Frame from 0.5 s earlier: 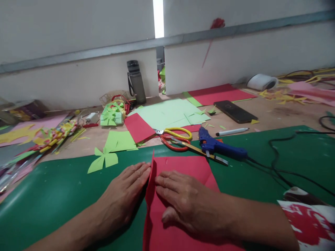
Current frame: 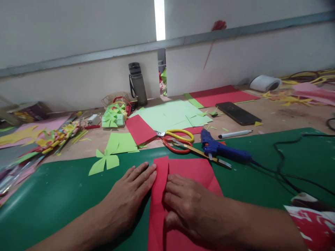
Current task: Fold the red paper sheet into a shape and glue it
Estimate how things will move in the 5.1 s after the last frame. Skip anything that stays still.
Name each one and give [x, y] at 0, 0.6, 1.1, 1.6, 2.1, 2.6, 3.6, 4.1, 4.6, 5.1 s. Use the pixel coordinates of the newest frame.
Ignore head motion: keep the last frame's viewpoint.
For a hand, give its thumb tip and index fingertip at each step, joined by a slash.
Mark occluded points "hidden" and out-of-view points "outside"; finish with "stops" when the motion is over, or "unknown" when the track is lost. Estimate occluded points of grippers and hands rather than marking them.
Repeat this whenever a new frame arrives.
blue hot glue gun: [219, 147] [219, 147] [219, 147] [219, 147] [219, 147] [219, 147] [219, 147] [218, 146] [224, 154] [199, 165]
left hand: [139, 196]/[159, 174] [137, 198]/[158, 177] [141, 199]/[160, 178] [152, 195]/[165, 177] [146, 197]/[166, 171] [154, 183]/[168, 167] [154, 175]/[168, 165] [150, 168]/[160, 155] [163, 186]/[169, 177] [162, 186]/[170, 178]
right hand: [163, 222]/[167, 213] [169, 213]/[170, 214] [174, 198]/[172, 200] [176, 196]/[175, 200] [178, 196]/[173, 197] [178, 196]/[173, 196] [215, 159]/[213, 156] [229, 149]/[216, 133] [221, 166]/[220, 169] [209, 181]/[211, 181]

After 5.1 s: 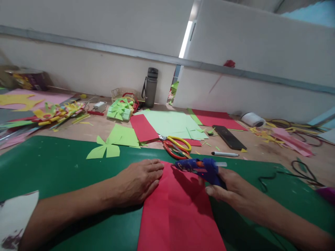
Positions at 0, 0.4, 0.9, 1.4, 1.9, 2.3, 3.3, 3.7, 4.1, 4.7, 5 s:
red paper sheet: [179, 206] [179, 206] [179, 206] [179, 206] [179, 206] [179, 206] [181, 213] [179, 213] [178, 214] [169, 213] [165, 209]
blue hot glue gun: [203, 169] [200, 170] [201, 171] [203, 175] [205, 180] [219, 154] [215, 156] stops
left hand: [162, 182]/[168, 178] [161, 182]/[166, 180] [162, 182]/[166, 180] [162, 182]/[166, 180] [162, 183]/[166, 180] [161, 183]/[169, 177] [158, 195]/[169, 182] [178, 237]/[187, 207] [178, 248]/[192, 224] [175, 225]/[184, 219] [166, 200]/[182, 186]
right hand: [203, 185]/[203, 186] [205, 186]/[204, 188] [205, 186]/[204, 188] [206, 189]/[208, 192] [207, 193]/[196, 181] [230, 162]/[219, 145] [217, 214]/[203, 209] [209, 205]/[197, 204] [213, 223]/[201, 218] [198, 232]/[179, 219] [187, 225]/[170, 217]

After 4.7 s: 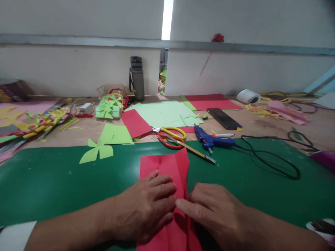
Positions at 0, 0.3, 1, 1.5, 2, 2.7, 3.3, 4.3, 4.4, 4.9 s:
red paper sheet: [167, 202] [163, 199] [164, 193] stops
left hand: [173, 213]/[181, 206] [163, 191]/[176, 175] [166, 187]/[171, 186] [165, 188]/[167, 191] [167, 187]/[170, 187] [165, 187]/[168, 189] [167, 191]/[169, 188] [163, 187]/[163, 192] stops
right hand: [196, 216]/[176, 207] [184, 212]/[168, 206] [183, 188]/[175, 174] [183, 218]/[171, 175] [179, 209]/[167, 171] [176, 201]/[167, 164] [178, 216]/[163, 176] [161, 170]/[158, 155] [162, 170]/[160, 155] [161, 172]/[158, 161]

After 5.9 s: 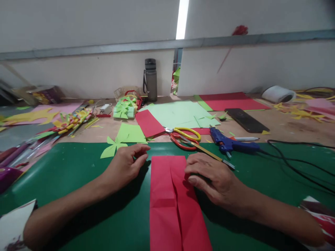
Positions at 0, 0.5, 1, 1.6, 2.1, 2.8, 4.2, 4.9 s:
red paper sheet: [175, 201] [185, 202] [188, 200] [170, 195] stops
left hand: [147, 155]/[151, 152] [156, 169]/[160, 171] [156, 165]/[158, 167] [159, 158]/[148, 169] [156, 158]/[153, 166] [159, 173]/[154, 174] [153, 189]/[161, 183] [153, 184]/[147, 186]
right hand: [189, 178]/[184, 179] [200, 232]/[187, 219] [204, 201]/[187, 213] [179, 209]/[172, 201] [174, 218]/[177, 204] [174, 215]/[171, 199] [177, 235]/[168, 207] [171, 225]/[165, 200]

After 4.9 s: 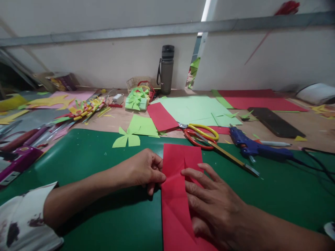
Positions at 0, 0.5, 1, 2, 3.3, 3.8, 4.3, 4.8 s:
red paper sheet: [187, 195] [187, 195] [187, 191] [185, 190] [186, 196] [186, 195] [185, 194] [188, 202]
left hand: [167, 181]/[161, 182] [166, 181]/[161, 183] [172, 175]/[170, 175] [180, 173]/[179, 170] [162, 177]/[165, 142] [158, 185]/[162, 191] [160, 185]/[170, 174] [169, 176]/[195, 178]
right hand: [187, 227]/[180, 200] [184, 230]/[175, 195] [185, 209]/[179, 184] [189, 199]/[180, 186] [188, 193]/[177, 180] [190, 193]/[177, 187] [188, 202]/[173, 190] [187, 201]/[179, 197]

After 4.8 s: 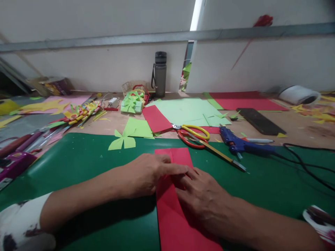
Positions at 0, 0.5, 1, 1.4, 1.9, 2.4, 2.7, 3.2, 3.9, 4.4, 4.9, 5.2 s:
red paper sheet: [181, 198] [181, 200] [182, 200] [181, 200] [185, 198] [185, 195] [185, 195] [184, 193] [183, 189] [183, 189] [183, 193] [184, 194]
left hand: [162, 175]/[186, 174] [156, 178]/[180, 185] [158, 173]/[171, 184] [157, 175]/[173, 184] [161, 175]/[178, 182] [162, 176]/[178, 180] [168, 178]/[177, 181] [170, 177]/[175, 183] [171, 177]/[170, 184] stops
right hand: [181, 198]/[173, 194] [189, 211]/[188, 214] [188, 206]/[187, 209] [193, 215]/[194, 220] [183, 224]/[184, 225] [211, 209]/[213, 223] [214, 194]/[200, 195] [195, 169]/[194, 170] [186, 166]/[191, 169] [181, 163]/[189, 166] [179, 163]/[187, 165] [186, 167]/[193, 169]

